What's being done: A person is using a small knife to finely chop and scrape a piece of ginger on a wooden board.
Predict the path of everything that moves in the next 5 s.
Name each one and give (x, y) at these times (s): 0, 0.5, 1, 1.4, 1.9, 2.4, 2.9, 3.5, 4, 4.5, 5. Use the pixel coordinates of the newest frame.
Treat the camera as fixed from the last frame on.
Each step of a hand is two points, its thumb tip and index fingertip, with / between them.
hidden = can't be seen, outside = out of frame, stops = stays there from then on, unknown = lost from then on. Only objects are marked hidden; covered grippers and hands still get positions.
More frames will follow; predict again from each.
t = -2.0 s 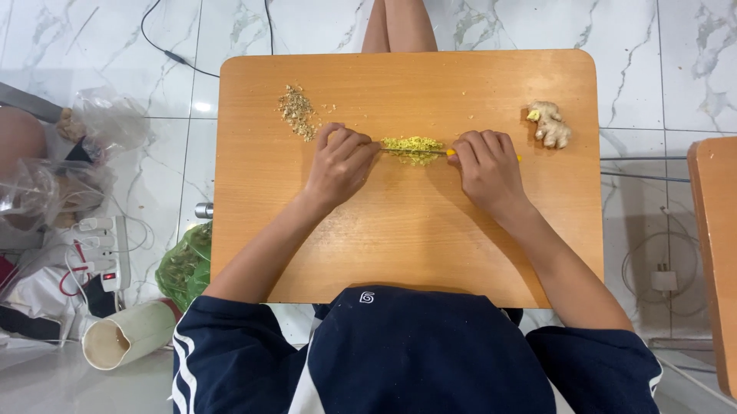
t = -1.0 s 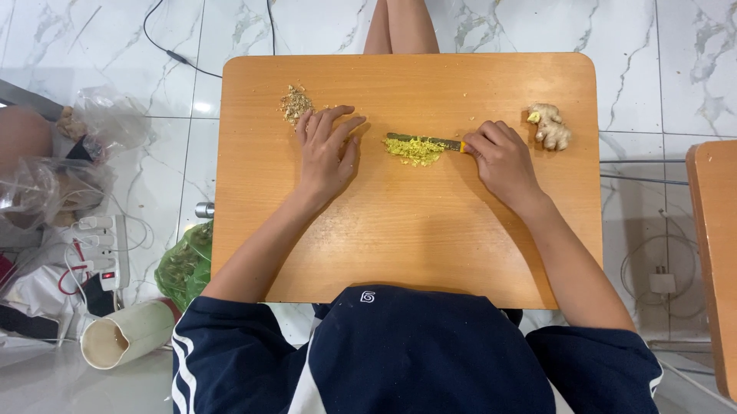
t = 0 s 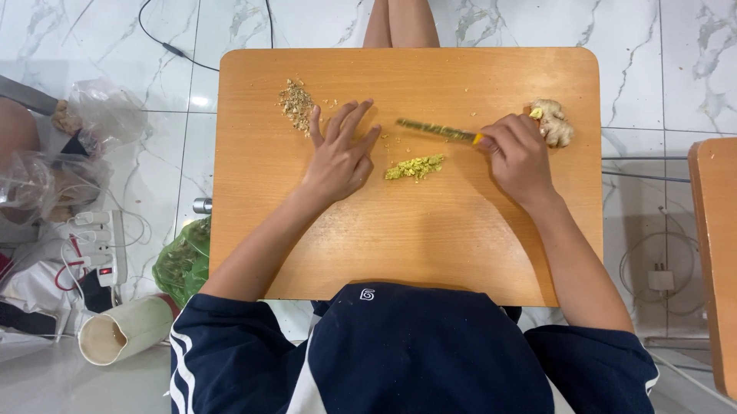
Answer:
small knife with yellow handle: (461, 135) (489, 129) (439, 166) (433, 167) (423, 188) (424, 182) (418, 182) (417, 185) stops
left hand: (364, 148)/(377, 132) (365, 157)/(384, 141) (363, 142)/(377, 121) (357, 143)/(373, 121) (363, 156)/(377, 141) (357, 165)/(362, 166) (362, 153)/(361, 158) (361, 154)/(361, 159) (364, 158)/(360, 162) (359, 154)/(356, 161) (355, 157)/(355, 163)
right hand: (476, 136)/(481, 137) (499, 143)/(512, 146) (449, 171)/(461, 168) (440, 171)/(452, 164) (430, 187)/(447, 186) (434, 184)/(444, 180) (427, 189)/(436, 183) (426, 192)/(435, 187) (423, 195)/(434, 192) (429, 198)/(427, 187) (429, 200)/(426, 191)

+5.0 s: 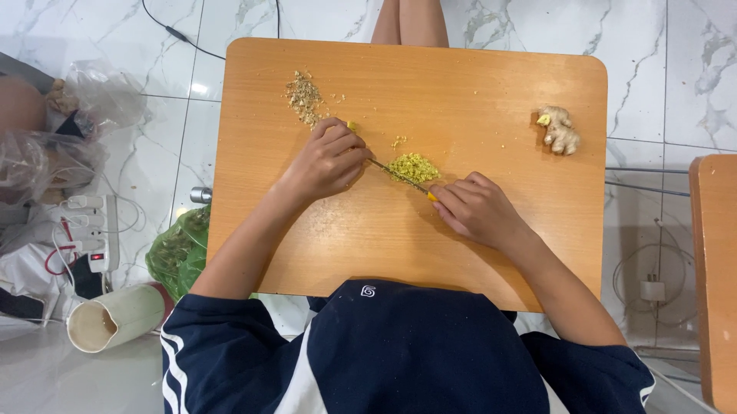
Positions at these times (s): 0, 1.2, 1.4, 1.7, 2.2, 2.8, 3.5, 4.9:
small knife with yellow handle: (421, 189) (426, 180) (426, 185) (425, 187) (425, 183) (426, 181) (428, 177) (429, 173)
right hand: (436, 201)/(433, 192) (443, 184)/(452, 180) (441, 195)/(454, 193) (439, 196)/(452, 193) (439, 188)/(453, 187) (440, 188)/(456, 185) (439, 186)/(455, 181) (441, 177)/(458, 174)

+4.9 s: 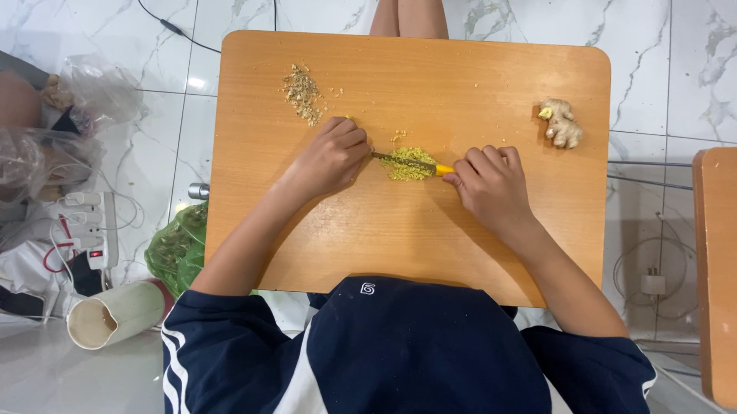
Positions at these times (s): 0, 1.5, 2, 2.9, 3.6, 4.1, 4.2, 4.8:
small knife with yellow handle: (431, 167) (433, 175) (434, 168) (433, 179) (435, 183) (440, 172) (442, 171) (446, 169)
left hand: (368, 147)/(359, 157) (371, 148)/(361, 160) (370, 151)/(357, 160) (369, 155)/(360, 164) (372, 158)/(362, 168) (377, 149)/(368, 158) (378, 152)/(369, 160) (381, 158)/(374, 167)
right hand: (442, 171)/(460, 168) (441, 180)/(461, 178) (444, 174)/(467, 172) (444, 188)/(464, 186) (445, 189)/(465, 189) (452, 176)/(470, 179) (453, 176)/(472, 178) (457, 173)/(473, 169)

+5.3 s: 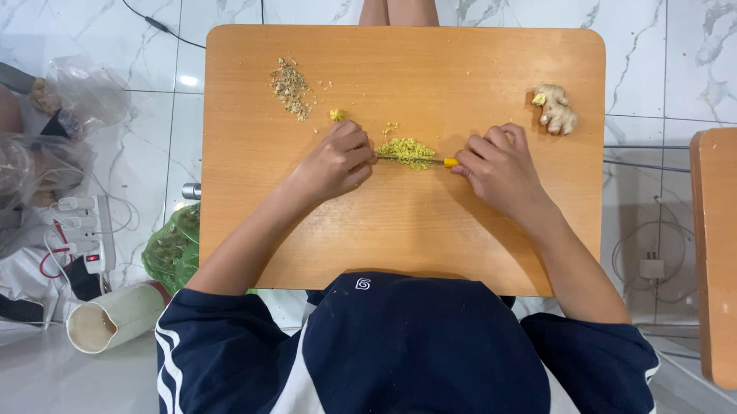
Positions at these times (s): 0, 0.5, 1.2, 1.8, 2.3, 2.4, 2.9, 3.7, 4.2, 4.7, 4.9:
right hand: (450, 165)/(466, 161) (450, 156)/(470, 152) (443, 159)/(460, 156) (444, 149)/(463, 146) (451, 153)/(469, 151) (454, 151)/(471, 149) (442, 157)/(460, 153) (442, 158)/(460, 156) stops

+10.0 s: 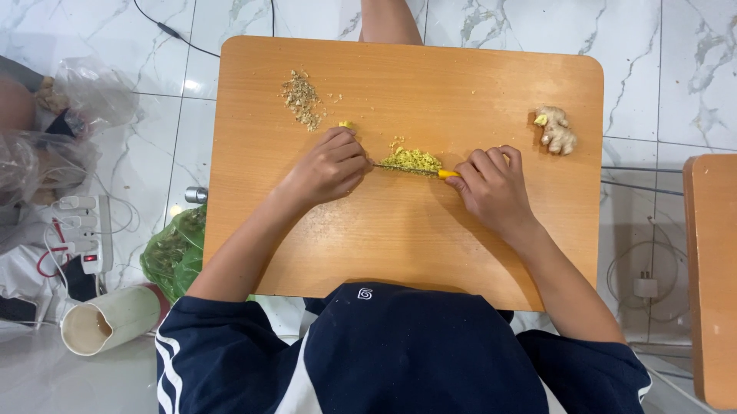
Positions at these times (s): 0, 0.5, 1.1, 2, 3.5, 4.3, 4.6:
small knife with yellow handle: (434, 173) (434, 177) (437, 174) (439, 168) (440, 166) (441, 147) (442, 141)
left hand: (366, 161)/(359, 171) (366, 166)/(358, 174) (372, 168)/(364, 174) (371, 165)/(365, 176) (368, 164)/(367, 173) (371, 136)/(370, 144) (379, 130)/(375, 137)
right hand: (444, 175)/(460, 175) (442, 183)/(457, 177) (453, 175)/(461, 171) (452, 167)/(466, 164) (452, 166)/(469, 167) (454, 150)/(469, 147) (452, 141)/(467, 138)

